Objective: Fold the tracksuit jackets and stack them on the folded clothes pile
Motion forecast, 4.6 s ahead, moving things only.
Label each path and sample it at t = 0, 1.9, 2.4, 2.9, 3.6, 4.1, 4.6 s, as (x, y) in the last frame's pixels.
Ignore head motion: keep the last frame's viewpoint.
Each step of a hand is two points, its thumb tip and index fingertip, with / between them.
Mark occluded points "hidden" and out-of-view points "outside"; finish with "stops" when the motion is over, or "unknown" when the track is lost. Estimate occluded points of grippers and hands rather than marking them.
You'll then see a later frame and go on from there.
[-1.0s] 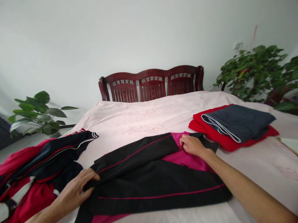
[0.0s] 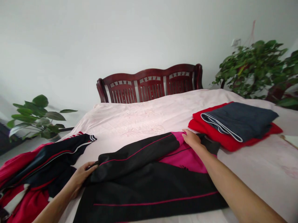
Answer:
black and magenta tracksuit jacket: (154, 177) (150, 177) (151, 176) (153, 175) (148, 176) (143, 191) (147, 188)
left hand: (99, 163)/(98, 162) (91, 162)/(94, 156) (102, 175)/(110, 166) (104, 175)/(111, 166) unknown
right hand: (183, 133)/(183, 130) (184, 130)/(182, 132) (181, 136)/(176, 134) (188, 133)/(184, 129) (177, 143)/(176, 138) (156, 187)/(154, 168) (170, 176)/(168, 163)

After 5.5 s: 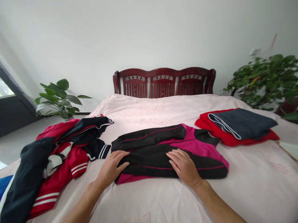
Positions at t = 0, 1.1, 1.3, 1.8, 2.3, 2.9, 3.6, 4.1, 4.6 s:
left hand: (127, 162)/(129, 155) (123, 155)/(123, 150) (123, 155)/(123, 151) (122, 156)/(124, 147) (122, 156)/(123, 148) (146, 152)/(147, 144) (139, 153)/(138, 145) (113, 154)/(113, 147) (112, 163)/(109, 169)
right hand: (172, 160)/(166, 154) (170, 161)/(164, 156) (170, 160)/(164, 154) (172, 142)/(168, 141) (179, 144)/(173, 141) (180, 141)/(173, 142) (166, 139)/(169, 133) (167, 139)/(168, 133) (135, 172)/(133, 159)

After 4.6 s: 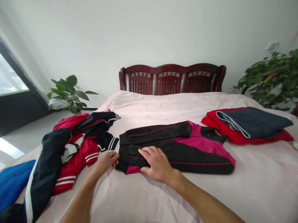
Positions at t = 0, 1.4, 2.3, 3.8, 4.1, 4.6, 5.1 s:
right hand: (143, 163)/(141, 151) (142, 159)/(138, 152) (167, 133)/(165, 133) (153, 149)/(148, 149) (149, 149)/(144, 147) (146, 151)/(141, 152) (143, 153)/(138, 148)

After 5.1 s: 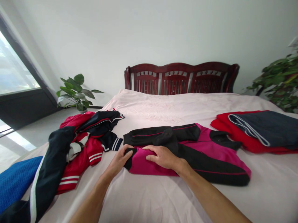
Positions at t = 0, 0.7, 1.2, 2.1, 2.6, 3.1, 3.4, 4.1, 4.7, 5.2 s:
left hand: (134, 150)/(133, 151) (129, 154)/(125, 155) (145, 164)/(144, 152) (143, 170)/(144, 156) (127, 152)/(127, 144) (122, 158)/(122, 153) (145, 154)/(148, 145) (141, 160)/(142, 148) stops
right hand: (147, 156)/(142, 150) (147, 155)/(149, 153) (148, 155)/(148, 153) (169, 135)/(168, 131) (145, 168)/(139, 163) (145, 173)/(140, 161) (142, 182)/(139, 164) (182, 165)/(177, 152) (218, 159)/(213, 149) (192, 153)/(189, 144)

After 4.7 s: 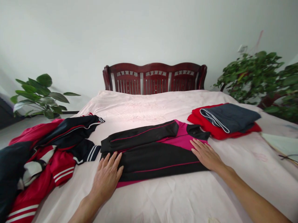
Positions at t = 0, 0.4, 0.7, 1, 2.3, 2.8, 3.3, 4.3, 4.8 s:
right hand: (193, 150)/(190, 142) (171, 149)/(169, 141) (168, 152)/(167, 143) (170, 151)/(171, 146) (184, 158)/(183, 159) (178, 149)/(179, 147) (181, 159)/(180, 162) (182, 145)/(180, 147) unknown

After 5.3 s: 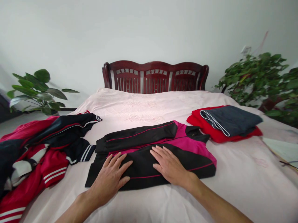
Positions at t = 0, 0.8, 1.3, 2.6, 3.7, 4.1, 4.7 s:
left hand: (128, 175)/(133, 161) (131, 176)/(140, 172) (131, 183)/(142, 177) (118, 149)/(123, 143) (116, 139)/(115, 143) (116, 140)/(116, 142) (117, 148)/(123, 144)
right hand: (155, 161)/(151, 151) (153, 143)/(152, 146) (148, 151)/(147, 152) (171, 138)/(168, 134) (164, 135)/(165, 135) (167, 138)/(167, 132) (172, 137)/(170, 135)

